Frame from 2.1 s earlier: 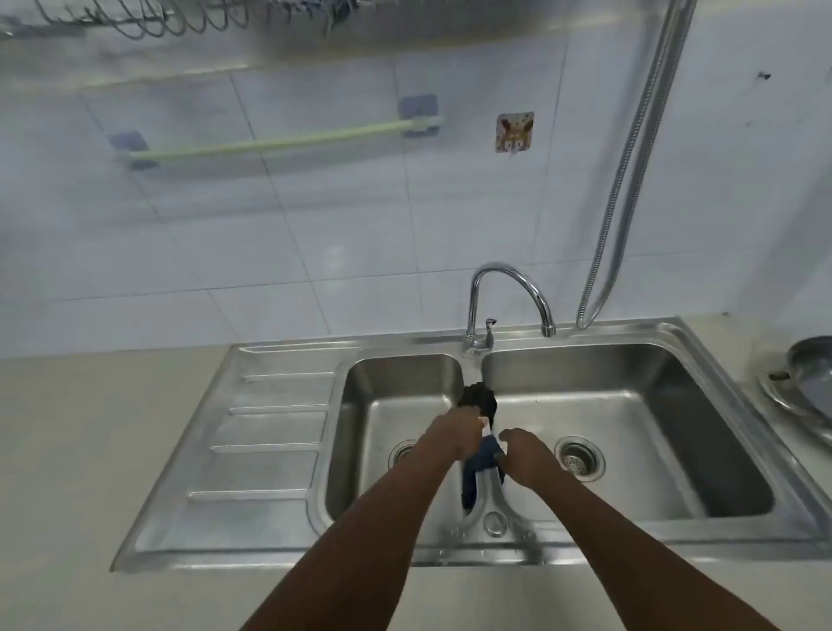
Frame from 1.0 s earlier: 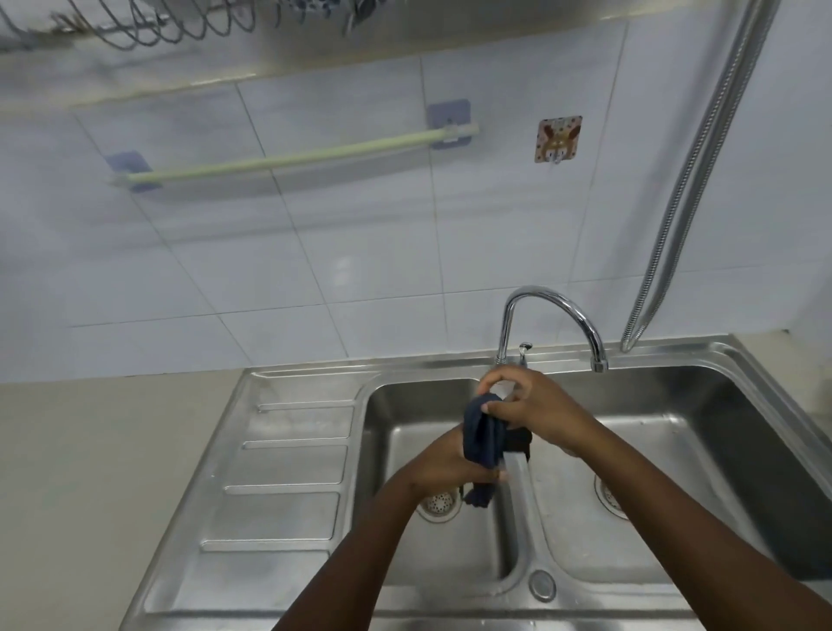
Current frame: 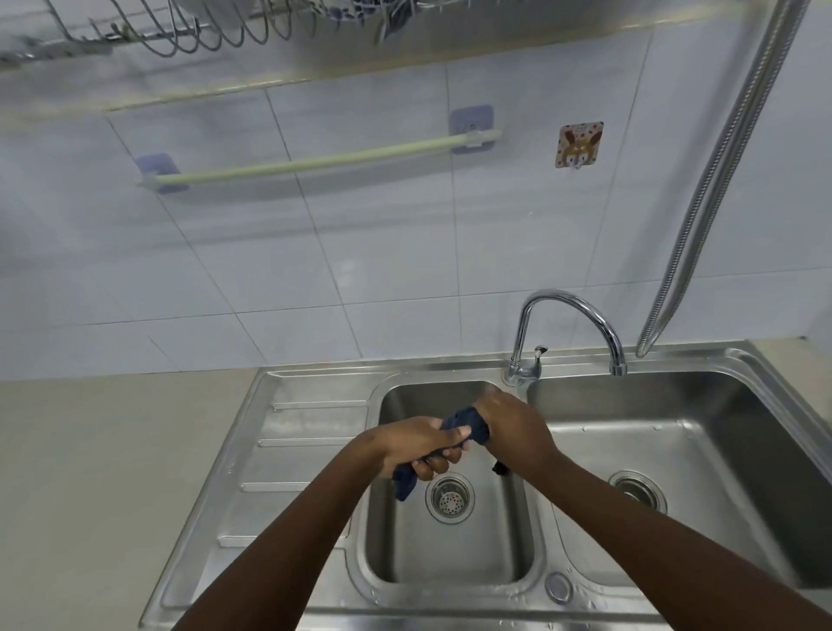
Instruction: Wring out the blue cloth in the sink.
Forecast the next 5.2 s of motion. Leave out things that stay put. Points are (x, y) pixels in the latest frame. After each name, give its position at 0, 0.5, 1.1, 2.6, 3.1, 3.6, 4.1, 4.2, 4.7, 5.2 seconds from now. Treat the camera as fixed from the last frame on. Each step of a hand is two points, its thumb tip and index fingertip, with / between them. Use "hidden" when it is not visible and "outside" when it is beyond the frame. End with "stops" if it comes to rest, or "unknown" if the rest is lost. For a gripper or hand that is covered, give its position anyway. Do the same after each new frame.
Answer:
left hand: (472, 429)/(467, 448) (457, 442)/(454, 438) (440, 437)/(450, 453) (455, 433)/(459, 447) (443, 446)/(463, 447) (447, 418)/(448, 419) (458, 443)/(454, 439) (458, 438)/(455, 434) (453, 439)/(454, 426) (447, 393)/(452, 403)
right hand: (482, 429)/(481, 431) (478, 440)/(487, 437) (473, 445)/(478, 430) (472, 442)/(482, 433) (496, 458)/(474, 435) (473, 444)/(481, 450) (460, 473)/(477, 468) (457, 469)/(478, 465) (485, 418)/(474, 419) (480, 395)/(473, 403)

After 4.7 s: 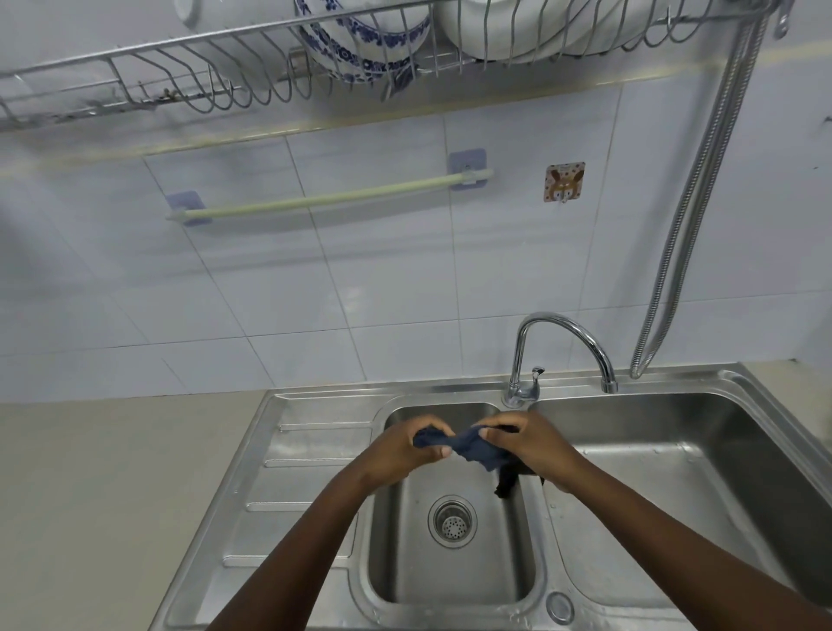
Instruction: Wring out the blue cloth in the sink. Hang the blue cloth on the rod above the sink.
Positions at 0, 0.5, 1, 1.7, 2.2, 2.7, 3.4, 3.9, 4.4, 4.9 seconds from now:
blue cloth: (468, 445) (466, 436) (476, 441) (453, 445) (442, 381) (428, 358) (433, 385) (369, 295) (342, 227) (342, 239)
left hand: (452, 452)/(454, 439) (446, 406)/(451, 416) (469, 424)/(468, 413) (398, 398)/(397, 396) (340, 331)/(352, 337) (335, 336)/(354, 335) (333, 349)/(342, 355) (235, 248)/(248, 258) (253, 189)/(268, 179) (259, 192)/(234, 182)
right hand: (483, 432)/(472, 433) (477, 408)/(471, 416) (475, 387)/(471, 395) (508, 402)/(529, 404) (517, 326)/(515, 336) (508, 313)/(502, 322) (514, 315)/(507, 328) (439, 211)/(434, 224) (380, 169)/(375, 175) (380, 170)/(406, 180)

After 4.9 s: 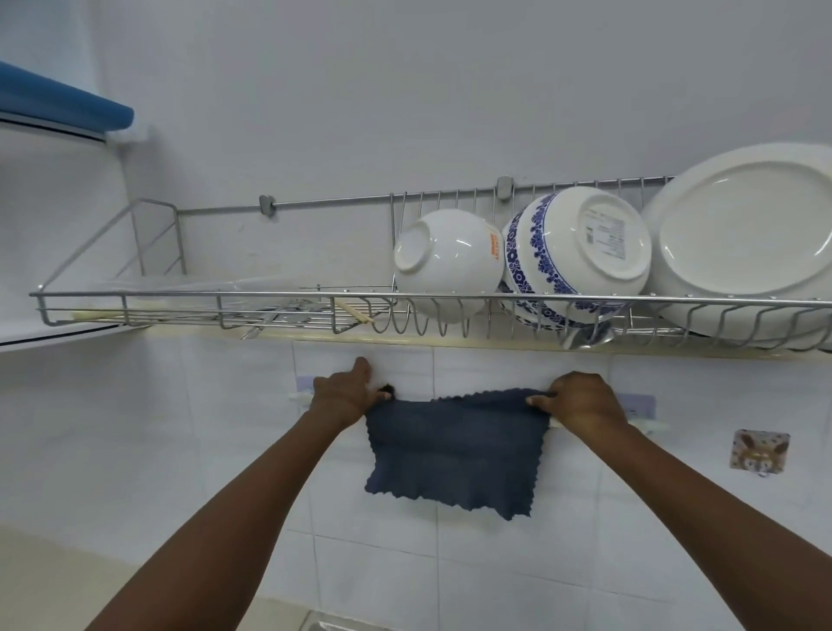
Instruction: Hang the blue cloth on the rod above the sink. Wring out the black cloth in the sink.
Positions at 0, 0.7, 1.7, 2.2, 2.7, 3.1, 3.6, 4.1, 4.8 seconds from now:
blue cloth: (458, 450) (416, 442) (400, 442) (392, 433) stops
left hand: (389, 391)/(366, 376) (344, 421)/(343, 396) (348, 463)/(341, 406) outside outside outside outside outside outside
right hand: (526, 396)/(553, 410) (472, 426)/(481, 409) (460, 446)/(457, 411) outside outside outside outside outside outside

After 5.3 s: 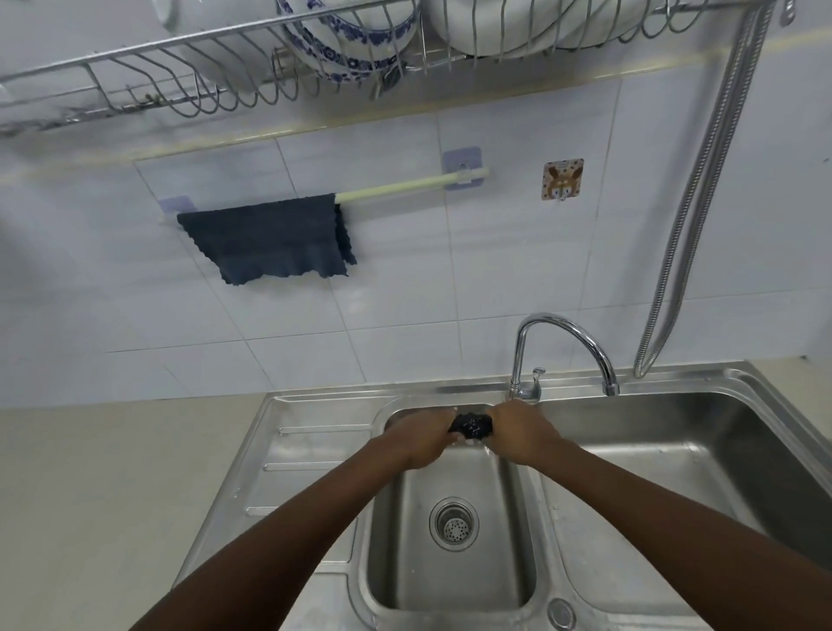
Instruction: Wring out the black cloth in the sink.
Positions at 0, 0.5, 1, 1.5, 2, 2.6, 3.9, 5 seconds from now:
black cloth: (472, 425) (465, 423) (445, 422) (463, 422) (459, 408) (447, 402) (446, 408) (467, 446)
left hand: (458, 436)/(458, 432) (448, 426)/(442, 419) (449, 414)/(456, 427) (464, 426)/(456, 434) (457, 406)/(441, 401) (448, 395)/(451, 404) (434, 385)/(429, 393) (439, 348)/(439, 363)
right hand: (484, 433)/(493, 432) (478, 446)/(489, 446) (495, 422)/(480, 405) (494, 417)/(488, 415) (479, 419)/(488, 423) (497, 404)/(480, 397) (437, 420)/(453, 427) (479, 357)/(462, 365)

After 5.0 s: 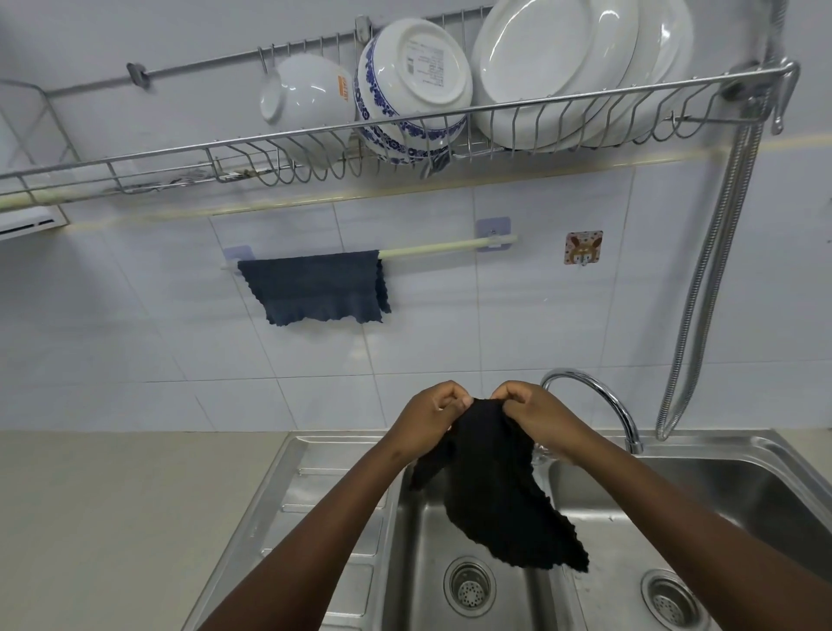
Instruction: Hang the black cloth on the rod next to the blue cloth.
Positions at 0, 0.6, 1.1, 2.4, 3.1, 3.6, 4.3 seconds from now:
black cloth: (501, 488) (476, 454) (450, 401) (442, 385) (412, 266) (415, 282) (414, 280)
left hand: (470, 395)/(469, 409) (412, 418)/(401, 421) (364, 352)/(379, 351) (330, 340)/(340, 341) (322, 210)/(333, 210) (356, 250)/(372, 248) (365, 247)/(371, 251)
right hand: (507, 405)/(491, 412) (516, 392)/(511, 393) (546, 338)/(530, 342) (525, 309)/(518, 318) (485, 203)/(478, 187) (465, 235)/(459, 238) (458, 229)/(467, 234)

